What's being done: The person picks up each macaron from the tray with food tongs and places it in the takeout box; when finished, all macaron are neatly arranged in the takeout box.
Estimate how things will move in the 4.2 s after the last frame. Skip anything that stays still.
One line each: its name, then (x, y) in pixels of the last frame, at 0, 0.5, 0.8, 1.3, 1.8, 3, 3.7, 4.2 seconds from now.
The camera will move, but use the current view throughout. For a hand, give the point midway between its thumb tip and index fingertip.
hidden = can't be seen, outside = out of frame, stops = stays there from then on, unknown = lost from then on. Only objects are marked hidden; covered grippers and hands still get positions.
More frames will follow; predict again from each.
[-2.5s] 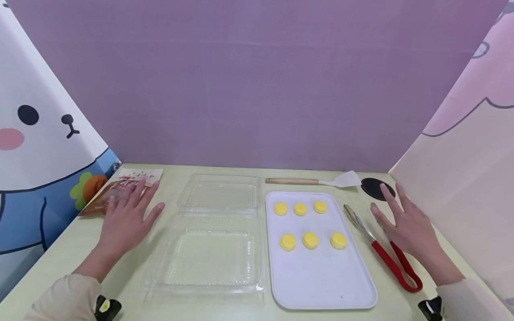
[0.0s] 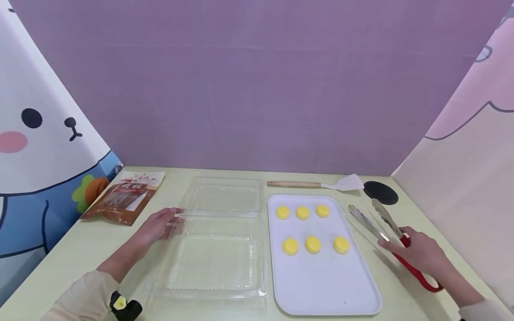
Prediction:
red-handled metal tongs: (392, 243) (397, 235) (397, 234) (391, 239) (388, 248) (385, 252) (369, 231) (335, 218)
yellow macaron: (341, 245) (341, 245) (341, 245) (341, 245) (341, 245) (342, 242) (325, 221) (290, 213)
right hand: (390, 238) (395, 232) (397, 236) (391, 245) (388, 250) (388, 259) (369, 237) (334, 226)

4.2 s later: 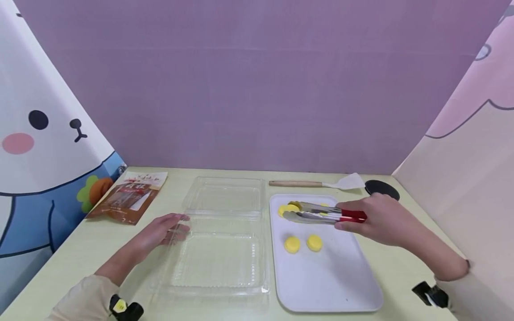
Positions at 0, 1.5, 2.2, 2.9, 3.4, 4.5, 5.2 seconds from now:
red-handled metal tongs: (336, 215) (231, 229) (230, 231) (250, 225) (275, 220) (349, 238) (359, 248)
yellow macaron: (292, 211) (201, 236) (199, 242) stops
right hand: (335, 223) (237, 238) (235, 240) (251, 230) (275, 224) (352, 242) (360, 252)

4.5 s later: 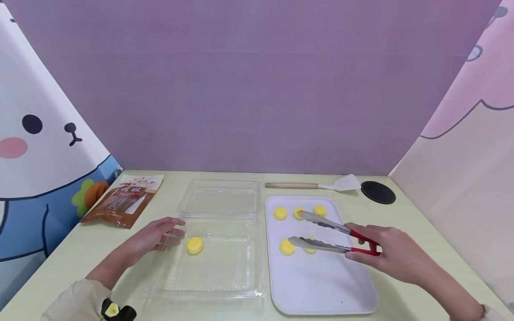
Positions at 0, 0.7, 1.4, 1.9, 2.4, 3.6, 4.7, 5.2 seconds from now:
red-handled metal tongs: (343, 239) (354, 250) (354, 253) (353, 252) (353, 242) (301, 225) (256, 235) (251, 239)
yellow macaron: (310, 246) (310, 246) (310, 244) (310, 243) (309, 233) (258, 225) (220, 240) (216, 245)
right hand: (346, 243) (355, 254) (354, 257) (354, 256) (353, 247) (300, 229) (257, 238) (253, 242)

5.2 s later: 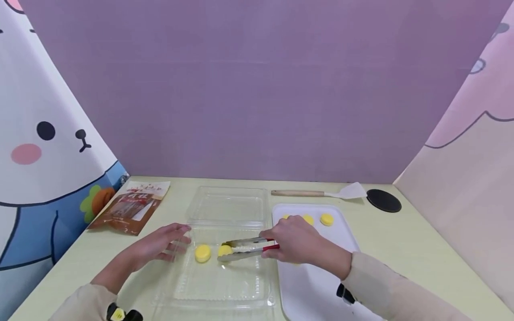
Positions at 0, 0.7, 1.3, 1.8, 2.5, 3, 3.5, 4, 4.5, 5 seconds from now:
red-handled metal tongs: (261, 246) (279, 231) (312, 231) (333, 240) (339, 255) (340, 257) (340, 255) (336, 244) (309, 233) (288, 236)
yellow macaron: (296, 255) (296, 255) (296, 255) (296, 255) (296, 255) (296, 253) (297, 250) (293, 239) (266, 233) (249, 241)
right hand: (263, 249) (277, 236) (312, 234) (333, 243) (339, 258) (340, 260) (341, 258) (337, 247) (311, 235) (291, 240)

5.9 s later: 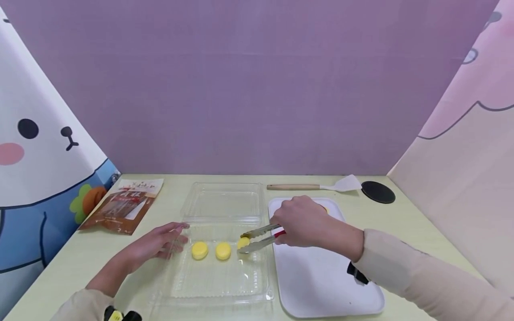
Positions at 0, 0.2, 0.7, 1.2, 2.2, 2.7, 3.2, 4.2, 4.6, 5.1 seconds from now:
red-handled metal tongs: (275, 232) (276, 232) (288, 227) (313, 219) (357, 219) stops
right hand: (280, 239) (279, 238) (288, 233) (312, 221) (357, 223) (361, 227) stops

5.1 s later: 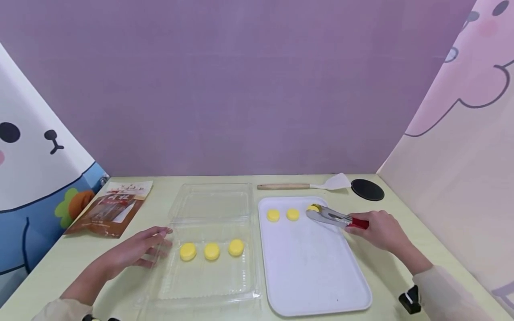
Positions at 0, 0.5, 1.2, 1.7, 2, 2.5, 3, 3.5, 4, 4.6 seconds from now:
red-handled metal tongs: (345, 219) (344, 213) (305, 214) (269, 226) (247, 235) (227, 247) (221, 255) (217, 258) (222, 248) (252, 227)
yellow macaron: (313, 210) (310, 203) (267, 210) (226, 231) (205, 245) (187, 263) (181, 273) (178, 275) stops
right hand: (346, 226) (344, 217) (307, 218) (270, 230) (247, 240) (229, 254) (219, 261) (215, 262) (220, 251) (251, 229)

